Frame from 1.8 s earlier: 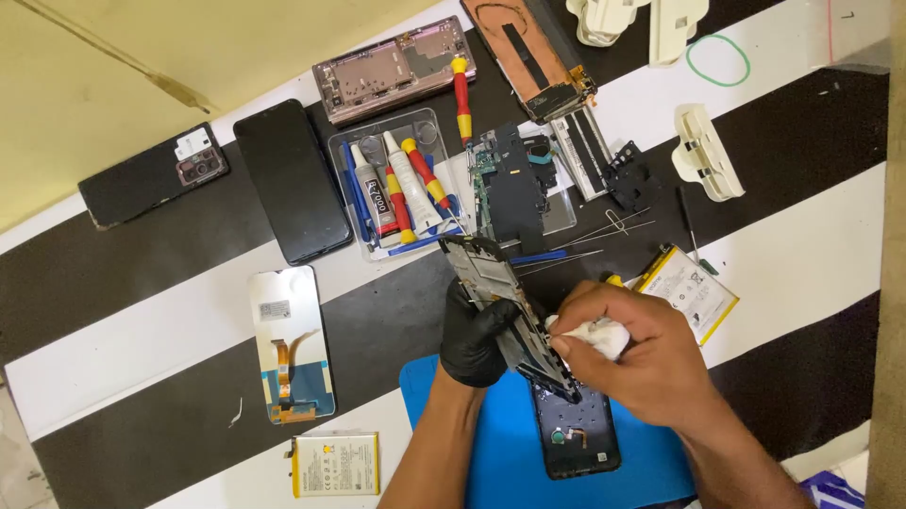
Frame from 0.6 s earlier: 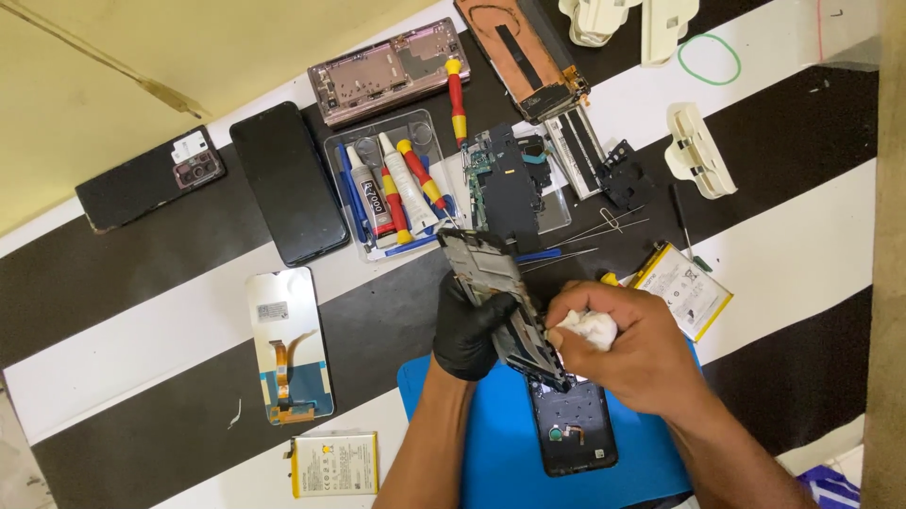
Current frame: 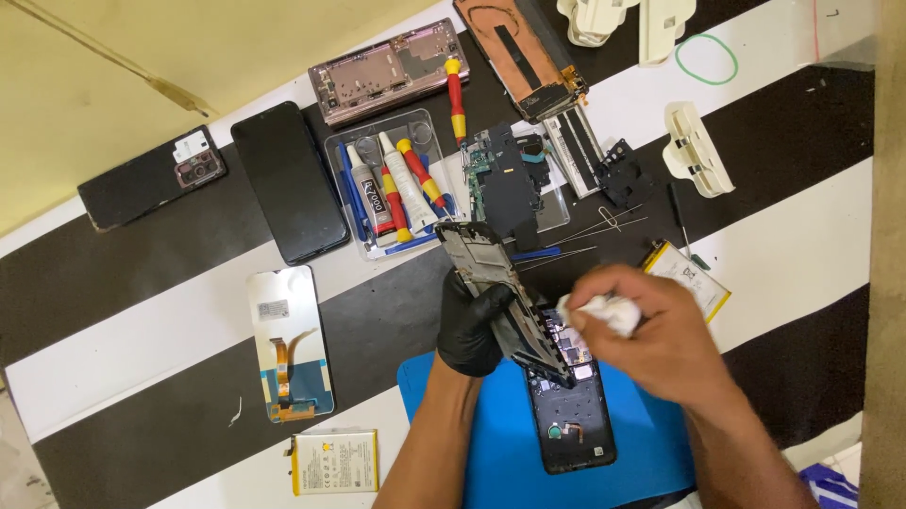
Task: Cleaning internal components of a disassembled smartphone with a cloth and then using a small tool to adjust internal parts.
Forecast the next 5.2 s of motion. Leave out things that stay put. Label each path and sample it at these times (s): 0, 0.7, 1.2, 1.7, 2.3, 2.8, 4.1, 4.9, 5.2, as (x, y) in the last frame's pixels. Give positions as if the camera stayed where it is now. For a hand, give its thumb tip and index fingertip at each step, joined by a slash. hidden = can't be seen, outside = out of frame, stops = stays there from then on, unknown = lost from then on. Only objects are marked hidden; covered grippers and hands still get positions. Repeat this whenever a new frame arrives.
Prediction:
grey metal phone midframe: (504, 301) (492, 301) (471, 274) (495, 281) (509, 287) (488, 283) (508, 292) (498, 287) (500, 287)
crumpled white cloth: (604, 312) (581, 330) (564, 320) (572, 308) (584, 285) (599, 314) (590, 327) (593, 338) (580, 308)
left hand: (508, 271)/(510, 260) (486, 279)/(480, 246) (464, 257)/(455, 227) (493, 262)/(488, 232) (528, 263)/(514, 239) (485, 262)/(483, 228) (513, 265)/(509, 240) (503, 255)/(498, 247) (506, 259)/(496, 239)
right hand: (580, 325)/(570, 312) (558, 345)/(571, 307) (561, 331)/(545, 326) (566, 326)/(547, 314) (566, 297)/(548, 298) (586, 313)/(575, 309) (562, 330)/(560, 320) (556, 337)/(556, 329) (574, 313)/(571, 304)

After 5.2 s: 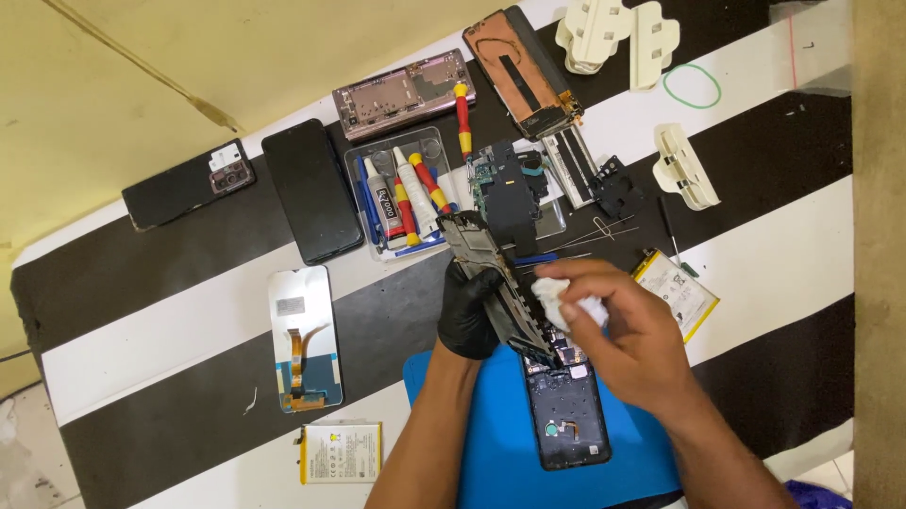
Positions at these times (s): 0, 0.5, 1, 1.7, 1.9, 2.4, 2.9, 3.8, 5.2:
grey metal phone midframe: (498, 288) (502, 288) (509, 289) (510, 289) (509, 289) (511, 293) (520, 298) (516, 295) (513, 288)
crumpled white cloth: (569, 303) (588, 309) (592, 320) (598, 322) (595, 315) (594, 314) (598, 313) (593, 316) (587, 317)
left hand: (503, 261)/(495, 244) (502, 258)/(504, 243) (522, 271)/(512, 248) (518, 257)/(511, 248) (519, 267)/(509, 254) (528, 275)/(519, 258) (544, 276)/(536, 266) (532, 264)/(527, 252) (532, 258)/(526, 251)
right hand: (563, 308)/(560, 298) (561, 313)/(558, 290) (550, 315)/(546, 308) (555, 313)/(572, 322) (554, 311)/(562, 307) (559, 316)/(553, 312) (567, 309)/(560, 309) (562, 318)/(558, 316) (563, 317)/(554, 315)

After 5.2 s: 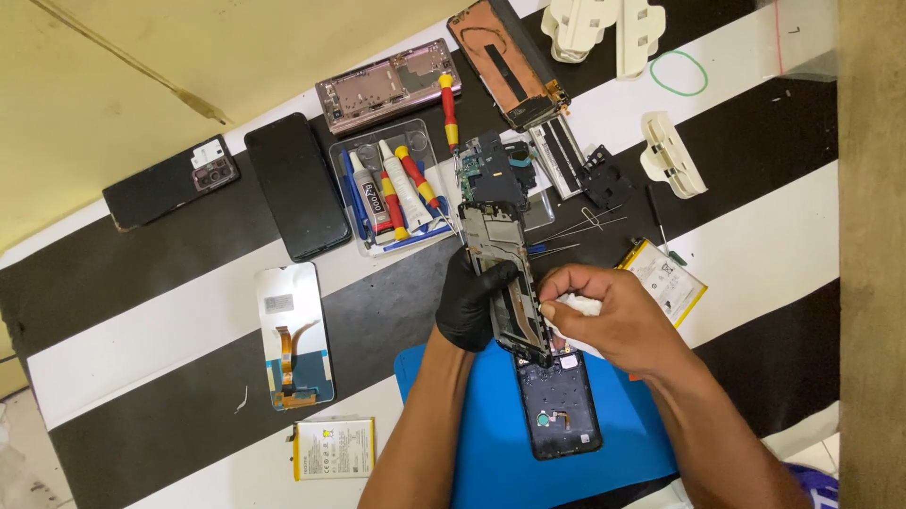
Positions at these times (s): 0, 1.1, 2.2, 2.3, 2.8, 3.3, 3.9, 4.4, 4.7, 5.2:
grey metal phone midframe: (504, 281) (494, 276) (521, 293) (520, 295) (502, 282) (491, 274) (490, 272) (478, 266) stops
crumpled white cloth: (578, 308) (575, 318) (596, 303) (599, 301) (581, 318) (576, 330) (573, 333) (576, 339) (637, 314) (608, 309)
left hand: (523, 250)/(517, 244) (508, 248)/(497, 228) (550, 274)/(541, 254) (552, 278)/(542, 260) (518, 255)/(512, 240) (501, 250)/(494, 224) (496, 248)/(489, 221) (486, 240)/(476, 215) (469, 243)/(472, 225) (465, 243)/(472, 235)
right hand: (553, 309)/(544, 307) (546, 329)/(539, 327) (567, 306)/(562, 304) (567, 302)/(561, 301) (550, 313)/(546, 313) (542, 323)/(538, 319) (540, 326)/(532, 325) (547, 340)/(541, 332) (603, 285)/(595, 287) (618, 286)/(584, 269)

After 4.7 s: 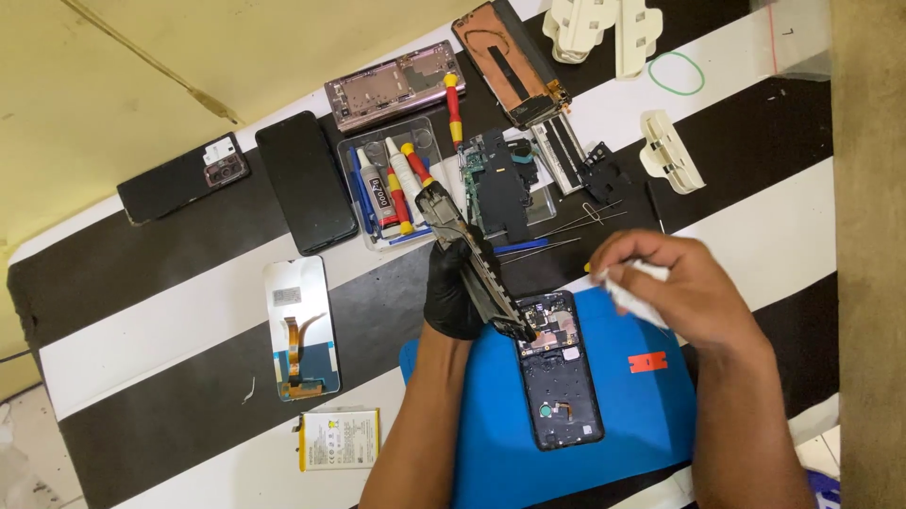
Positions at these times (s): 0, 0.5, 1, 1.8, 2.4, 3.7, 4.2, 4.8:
grey metal phone midframe: (474, 262) (476, 260) (477, 259) (500, 269) (494, 261) (483, 262) (477, 259) (476, 258)
crumpled white cloth: (636, 288) (609, 283) stops
small black screwdriver: (655, 209) (655, 209) (660, 208) (567, 263) (556, 276) (572, 298) (568, 306) (558, 329)
left hand: (472, 239)/(475, 221) (469, 238)/(475, 231) (477, 232)/(486, 229) (508, 226)/(513, 244) (494, 218)/(502, 234) (473, 239)/(491, 240) (464, 239)/(477, 235) (464, 235)/(478, 231)
right hand: (604, 277)/(596, 279) (619, 279)/(586, 263) (644, 216)/(659, 188) (563, 276)/(590, 223) (552, 290)/(567, 243) (564, 299)/(610, 286) (557, 306)/(592, 300) (563, 322)/(565, 336)

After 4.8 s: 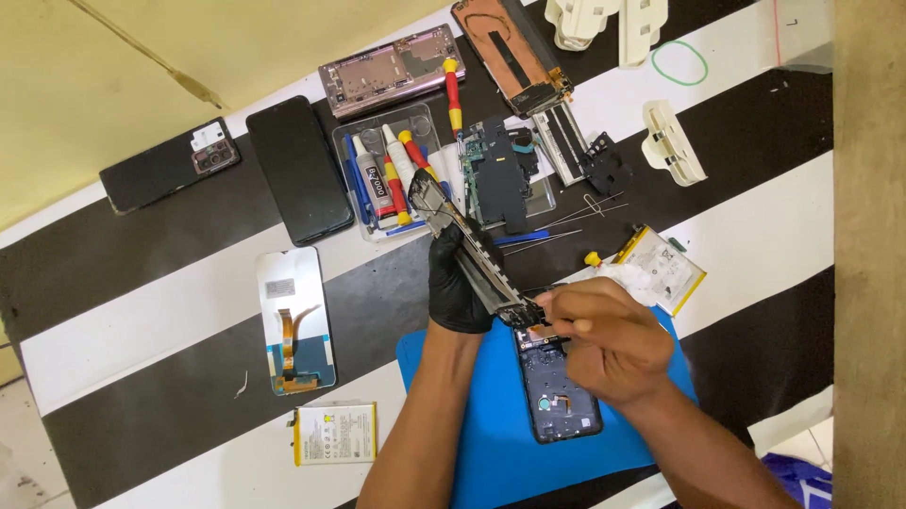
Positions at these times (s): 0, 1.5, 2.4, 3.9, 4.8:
grey metal phone midframe: (473, 250) (470, 248) (447, 241) (472, 253) (470, 261)
small black screwdriver: (563, 324) (572, 320) (577, 317) (619, 323) (634, 317)
left hand: (461, 227)/(475, 222) (457, 222)/(469, 216) (441, 215)/(452, 207) (457, 235)/(464, 224) (454, 244)/(454, 230)
right hand: (563, 315)/(566, 331) (593, 316)/(609, 330) (574, 302)/(583, 319) (637, 326)/(679, 331) (652, 317)/(691, 326)

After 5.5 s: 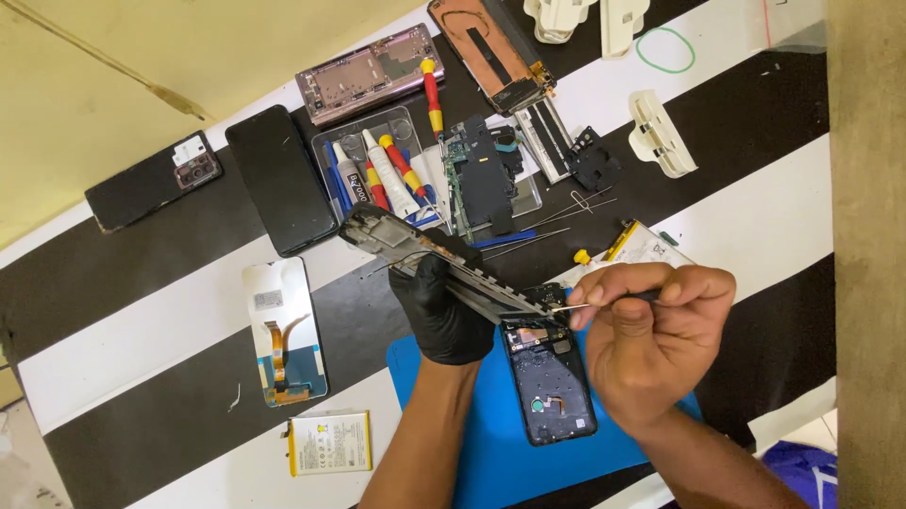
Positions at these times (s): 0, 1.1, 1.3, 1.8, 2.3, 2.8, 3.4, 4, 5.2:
grey metal phone midframe: (449, 270) (447, 260) (445, 268) (436, 278) (431, 283) (433, 287) (440, 281) (441, 279) (471, 273)
small black screwdriver: (620, 300) (580, 330) (586, 337) (589, 350) (583, 353) (589, 355) (591, 348) (586, 349) (636, 293)
left hand: (433, 251)/(420, 223) (392, 265)/(382, 240) (404, 255)/(391, 224) (411, 268)/(396, 232) (422, 275)/(409, 239) (431, 276)/(418, 242) (440, 272)/(428, 243) (448, 269)/(434, 244) (482, 257)/(470, 233)
right hand: (628, 290)/(668, 301) (548, 329)/(545, 321) (553, 330)/(551, 318) (550, 341)/(544, 325) (544, 343)/(538, 330) (546, 347)/(541, 332) (544, 340)/(542, 325) (543, 331)/(539, 321) (615, 286)/(610, 278)

